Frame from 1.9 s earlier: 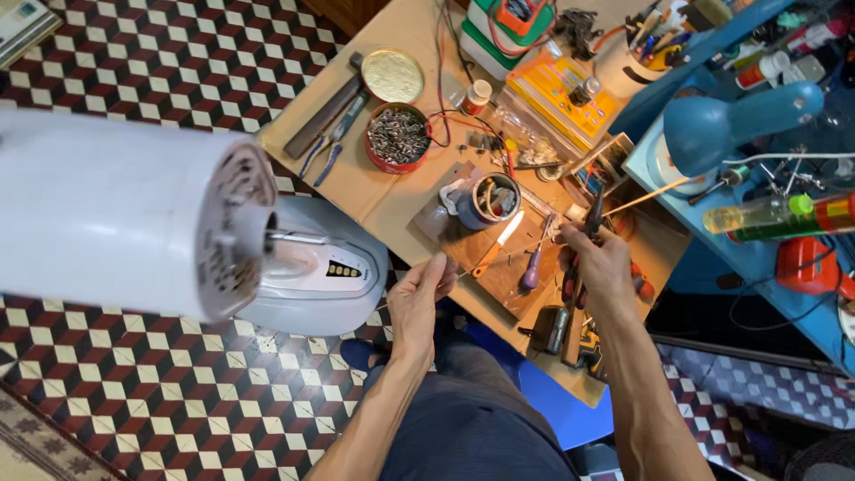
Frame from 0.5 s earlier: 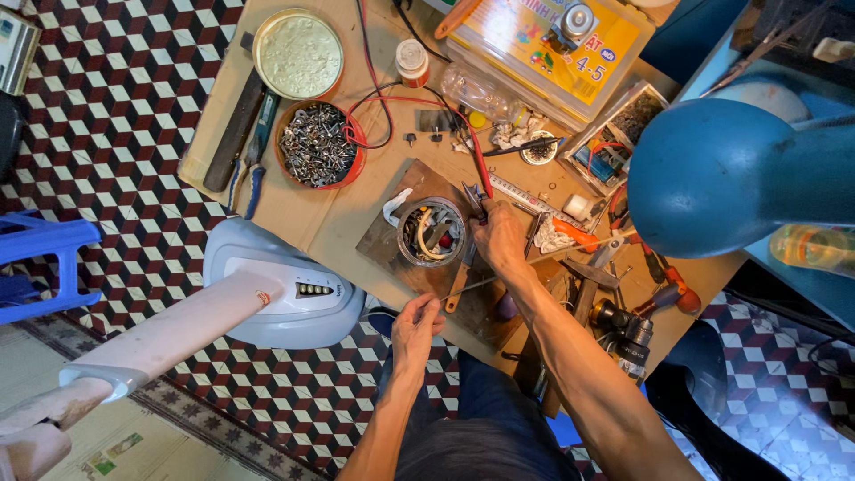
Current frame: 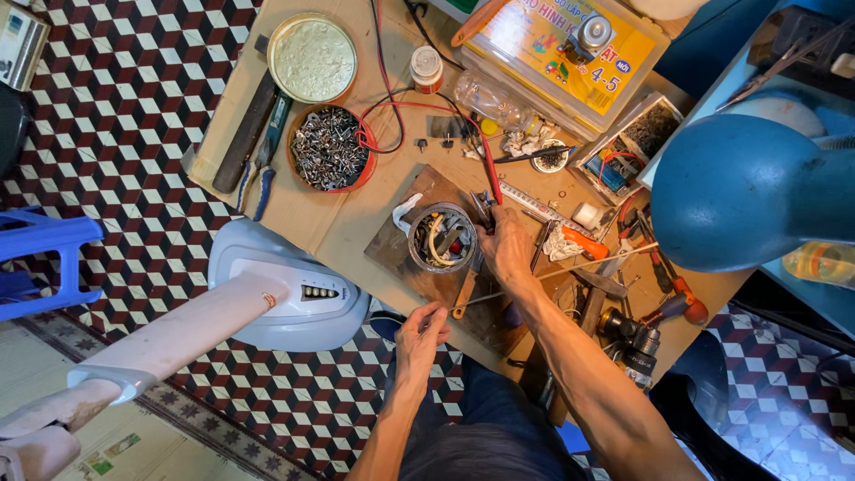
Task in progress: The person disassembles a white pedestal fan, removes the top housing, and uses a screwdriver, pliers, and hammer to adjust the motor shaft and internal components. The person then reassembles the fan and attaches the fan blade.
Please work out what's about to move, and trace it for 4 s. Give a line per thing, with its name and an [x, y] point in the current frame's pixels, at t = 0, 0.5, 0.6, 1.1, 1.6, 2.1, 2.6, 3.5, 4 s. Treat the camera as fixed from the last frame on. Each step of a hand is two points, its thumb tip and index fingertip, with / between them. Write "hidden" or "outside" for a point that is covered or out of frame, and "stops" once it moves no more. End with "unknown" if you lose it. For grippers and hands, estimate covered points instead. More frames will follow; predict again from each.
red-and-black needle-nose pliers: [485, 218] [483, 216] [485, 215] [522, 229] outside outside outside outside outside
left hand: [441, 311]/[439, 305] [441, 314]/[440, 307] [441, 315]/[440, 309] [411, 327]/[417, 314] outside outside outside outside outside
right hand: [475, 228]/[489, 214] [480, 227]/[491, 216] [482, 226]/[490, 218] [500, 227]/[497, 232] outside outside outside outside outside

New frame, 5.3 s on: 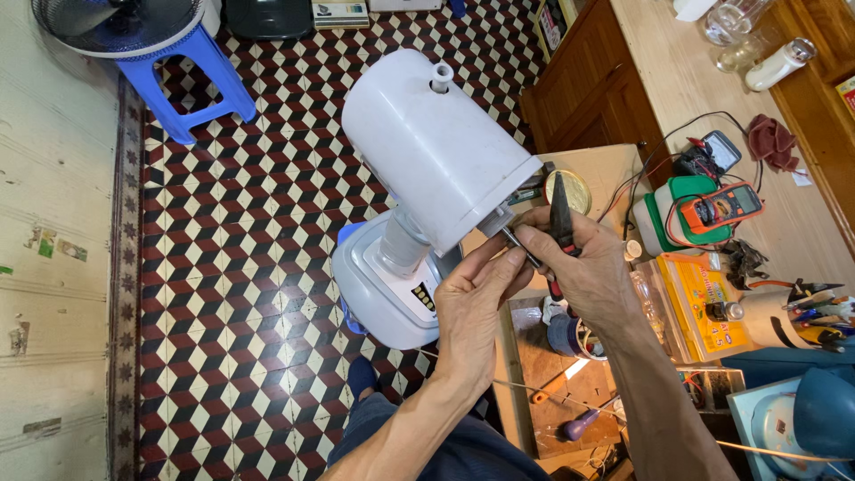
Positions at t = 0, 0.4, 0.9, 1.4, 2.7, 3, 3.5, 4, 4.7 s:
red-and-black needle-nose pliers: [562, 230] [558, 225] [561, 229] [563, 228] [554, 223] [555, 222] [592, 240] [596, 398] outside
small metal pin: hidden hidden hidden hidden [505, 275] [491, 251] [535, 325] [569, 384] hidden
left hand: [512, 257]/[514, 234] [502, 252]/[509, 238] [497, 250]/[505, 245] [497, 249]/[508, 242] [498, 244]/[511, 238] [515, 253]/[513, 237] [515, 267]/[522, 261] [565, 381]/[566, 382] [544, 422]/[537, 422]
right hand: [524, 232]/[521, 230] [524, 228]/[516, 232] [527, 230]/[520, 234] [530, 230]/[521, 233] [523, 228]/[515, 232] [526, 224]/[516, 227] [562, 233]/[552, 233] [583, 382]/[569, 384] outside

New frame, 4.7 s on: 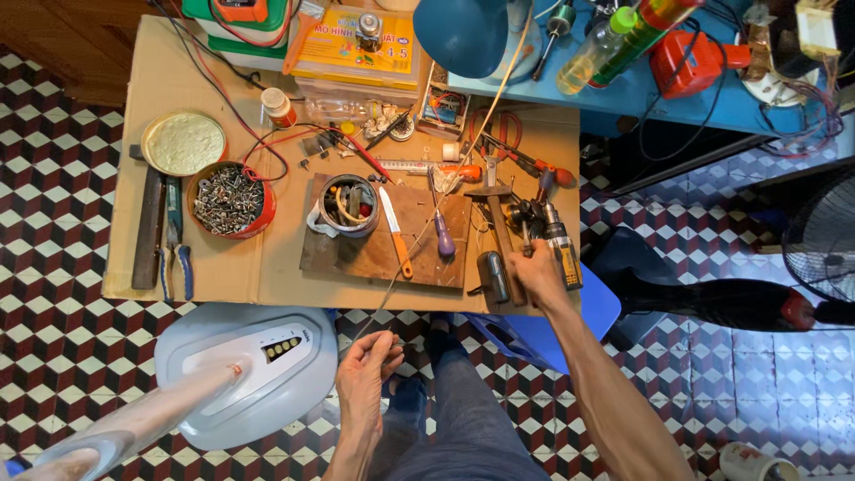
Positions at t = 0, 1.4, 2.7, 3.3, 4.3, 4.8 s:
red-and-black needle-nose pliers: [526, 240] [501, 264] stops
hammer with flat-sided wooden handle: [502, 238] [520, 306] [468, 461] [394, 389] [325, 170] [306, 160]
hammer with round dark handle: [148, 224] [148, 224] [148, 224] [148, 224] [148, 224] [126, 222]
open purple paint can with odds and ends: [349, 207] [349, 207] [349, 207] [349, 207] [281, 168] [257, 145]
left hand: [383, 339]/[388, 335] [397, 325]/[401, 324] [374, 424]/[376, 416] [245, 347]/[249, 342] [197, 271]/[206, 275] [123, 258]/[118, 265]
right hand: [509, 252]/[521, 248] [506, 331]/[505, 320] outside/[447, 480] [368, 436]/[382, 421] [286, 164]/[291, 169] [262, 160]/[278, 163]

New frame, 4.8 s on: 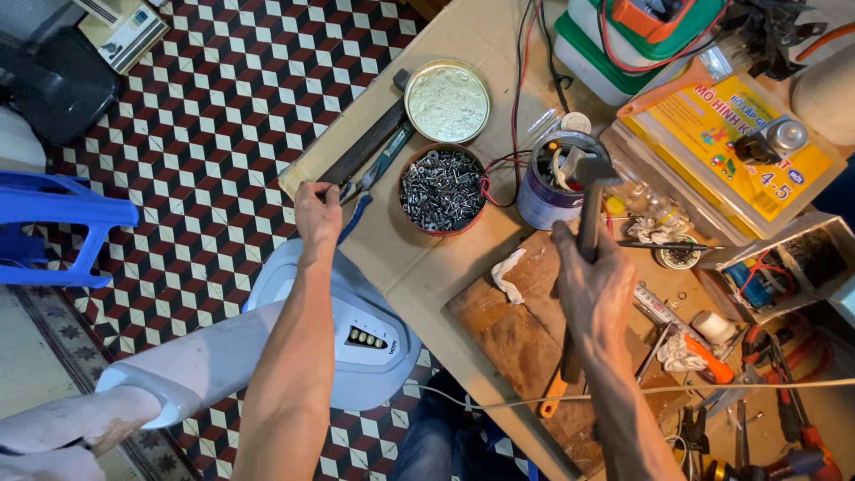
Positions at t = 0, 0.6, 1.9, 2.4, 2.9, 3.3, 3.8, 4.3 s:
hammer with flat-sided wooden handle: [586, 240] [509, 333] [528, 478] outside outside outside outside [618, 430]
hammer with round dark handle: [363, 147] [395, 163] [341, 194] [470, 371] [467, 356] [514, 355] [484, 352] [484, 352]
small metal pin: hidden hidden hidden [380, 409] [455, 385] [512, 368] [577, 347] [585, 345]
left hand: [338, 184]/[329, 185] [356, 179]/[347, 181] [298, 245]/[292, 249] [404, 418]/[396, 408] [415, 374]/[408, 363] [476, 349]/[471, 342] [584, 353]/[577, 346] [587, 348]/[580, 344]
right hand: [559, 232]/[567, 239] [482, 332]/[487, 342] outside/[513, 451] outside outside outside [631, 476]/[657, 463] [608, 419]/[634, 403]

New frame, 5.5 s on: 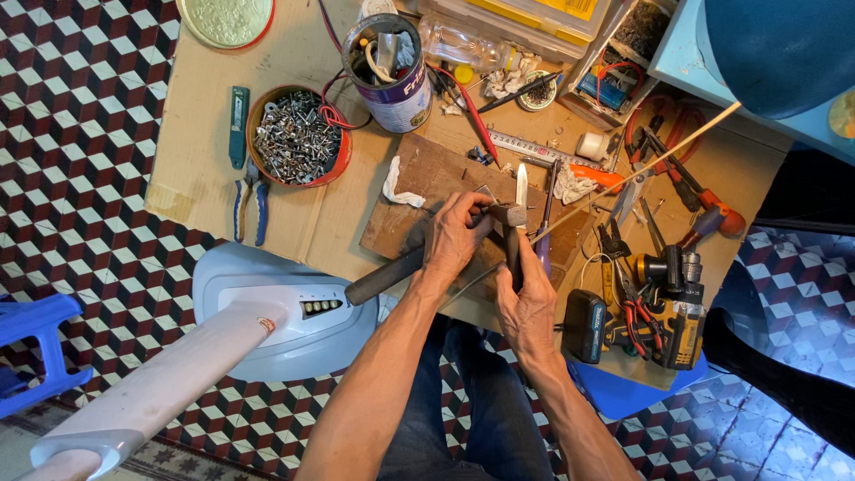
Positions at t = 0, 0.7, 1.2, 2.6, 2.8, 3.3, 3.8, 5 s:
hammer with flat-sided wooden handle: [513, 261] [521, 256] [518, 257] [522, 258] [547, 271] [538, 269] [527, 301] hidden
small metal pin: [484, 210] [483, 212] [482, 210] [480, 213] [483, 215] [480, 215] [467, 209] outside
left hand: [491, 218]/[488, 200] [490, 218]/[483, 203] [490, 217]/[481, 202] [487, 218]/[478, 203] [488, 219]/[479, 204] [486, 221]/[478, 206] [468, 212]/[462, 210] outside
right hand: [503, 268]/[520, 230] [512, 267]/[531, 231] [512, 270]/[524, 233] [512, 272]/[529, 235] [524, 270]/[540, 240] [525, 280]/[538, 249] [520, 316]/[536, 282] outside

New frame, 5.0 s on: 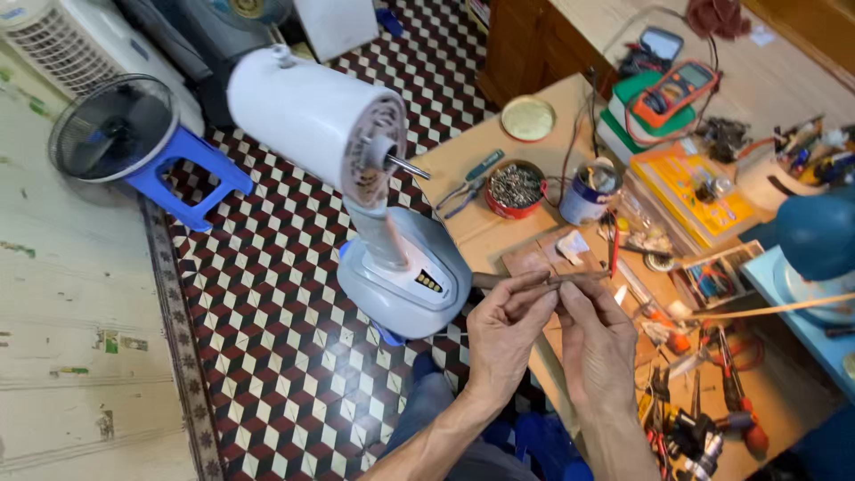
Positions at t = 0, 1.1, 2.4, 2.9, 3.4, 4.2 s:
hammer with flat-sided wooden handle: hidden [474, 295] [474, 295] [474, 295] [474, 295] [589, 331]
small metal pin: [557, 282] [377, 155] [390, 158] [383, 153] [389, 154] [410, 186]
left hand: [548, 295]/[543, 269] [378, 167]/[395, 160] [395, 161]/[401, 162] [380, 157]/[394, 151] [390, 160]/[403, 157] [385, 157]/[396, 154]
right hand: [569, 290]/[568, 276] [377, 137]/[380, 133] [379, 143]/[388, 152] [381, 138]/[386, 145] [381, 139]/[390, 147] [601, 312]/[609, 317]

